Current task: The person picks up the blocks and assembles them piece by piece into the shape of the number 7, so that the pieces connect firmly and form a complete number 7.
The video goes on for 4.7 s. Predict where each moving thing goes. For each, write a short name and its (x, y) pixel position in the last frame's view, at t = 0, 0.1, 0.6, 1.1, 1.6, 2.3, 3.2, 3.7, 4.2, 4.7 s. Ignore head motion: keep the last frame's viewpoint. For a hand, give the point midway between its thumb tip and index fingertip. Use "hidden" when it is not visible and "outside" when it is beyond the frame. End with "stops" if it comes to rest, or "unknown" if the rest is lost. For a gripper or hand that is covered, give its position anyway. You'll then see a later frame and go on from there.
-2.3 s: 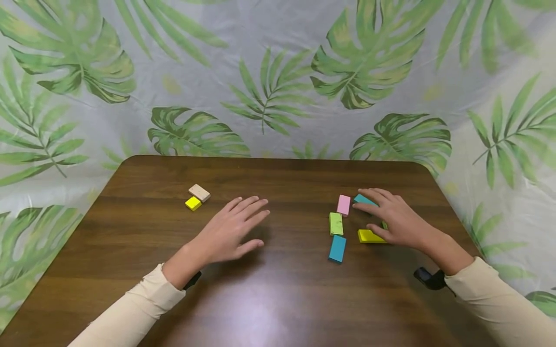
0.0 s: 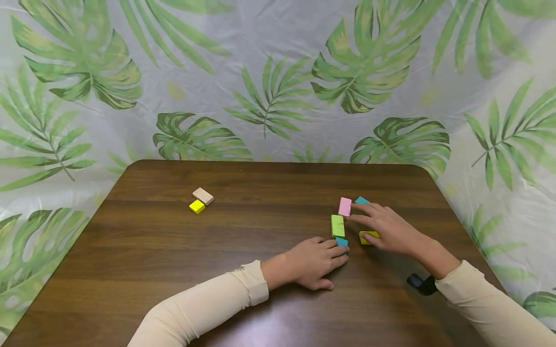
blue rectangular block: (341, 248) (340, 248) (331, 258) (330, 258) (330, 258) (318, 257) (294, 248) (288, 247) (278, 247) (264, 250)
lime green rectangular block: (338, 226) (338, 226) (338, 226) (338, 226) (338, 226) (339, 231) (334, 233) (334, 234) (329, 232) (322, 231)
left hand: (343, 271) (341, 270) (331, 263) (330, 263) (330, 263) (319, 260) (298, 249) (292, 248) (283, 248) (269, 250)
right hand: (356, 226) (356, 226) (354, 225) (349, 225) (340, 227) (338, 230) (336, 230) (335, 230) (331, 230) (324, 227)

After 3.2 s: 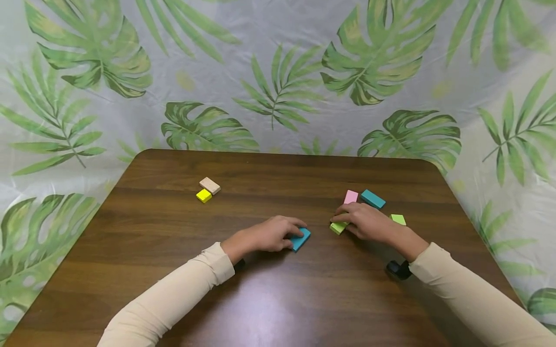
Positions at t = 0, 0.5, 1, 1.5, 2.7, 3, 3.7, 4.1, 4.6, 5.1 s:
blue rectangular block: (300, 239) (293, 237) (284, 237) (269, 240) (270, 243) (271, 245) (271, 247) stops
lime green rectangular block: (340, 226) (339, 226) (335, 225) (328, 223) (313, 214) (308, 214) (289, 219) (284, 223) (282, 226) (282, 228)
left hand: (304, 239) (298, 238) (288, 238) (274, 240) (273, 243) (274, 244) (274, 247) stops
right hand: (341, 222) (340, 222) (337, 222) (330, 219) (315, 212) (308, 211) (291, 215) (286, 219) (284, 223) (283, 225)

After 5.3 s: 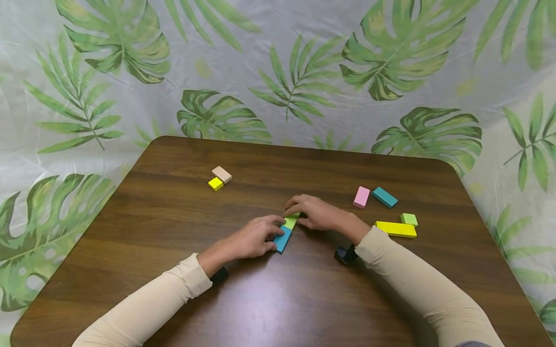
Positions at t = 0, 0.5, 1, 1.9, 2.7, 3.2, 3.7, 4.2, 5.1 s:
right hand: (293, 217) (295, 214) (308, 212) (327, 209) (366, 199) (384, 199) stops

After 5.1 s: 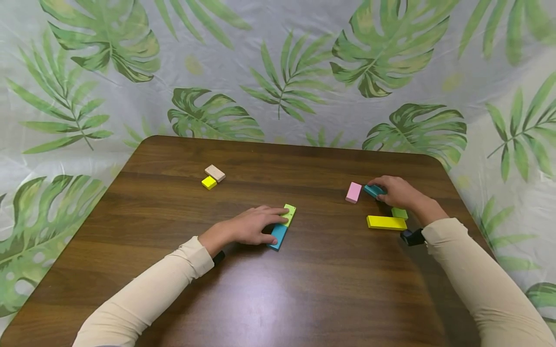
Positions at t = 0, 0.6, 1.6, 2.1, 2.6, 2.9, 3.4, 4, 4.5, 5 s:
teal rectangular block: (375, 192) (375, 191) (365, 180) (362, 176) (355, 173) (347, 171) (341, 171) (334, 172) (320, 177) (306, 185)
right hand: (374, 190) (374, 190) (367, 179) (364, 174) (358, 172) (350, 170) (344, 169) (338, 171) (325, 174) (310, 181)

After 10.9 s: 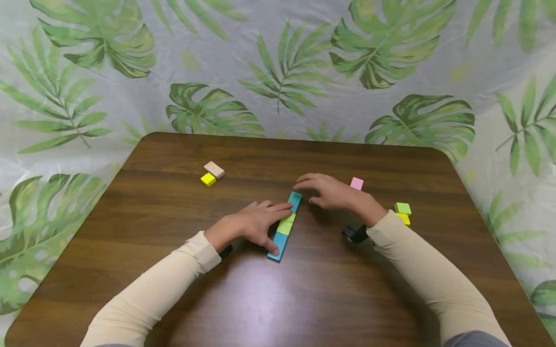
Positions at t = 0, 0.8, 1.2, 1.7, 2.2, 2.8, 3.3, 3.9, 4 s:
long yellow block: (400, 219) (400, 219) (400, 219) (385, 224) (385, 223) (383, 228) (372, 230) (355, 230) (354, 229)
right hand: (306, 194) (391, 208) (391, 219) (387, 225) (387, 224) (384, 229) (374, 231) (356, 230) (355, 229)

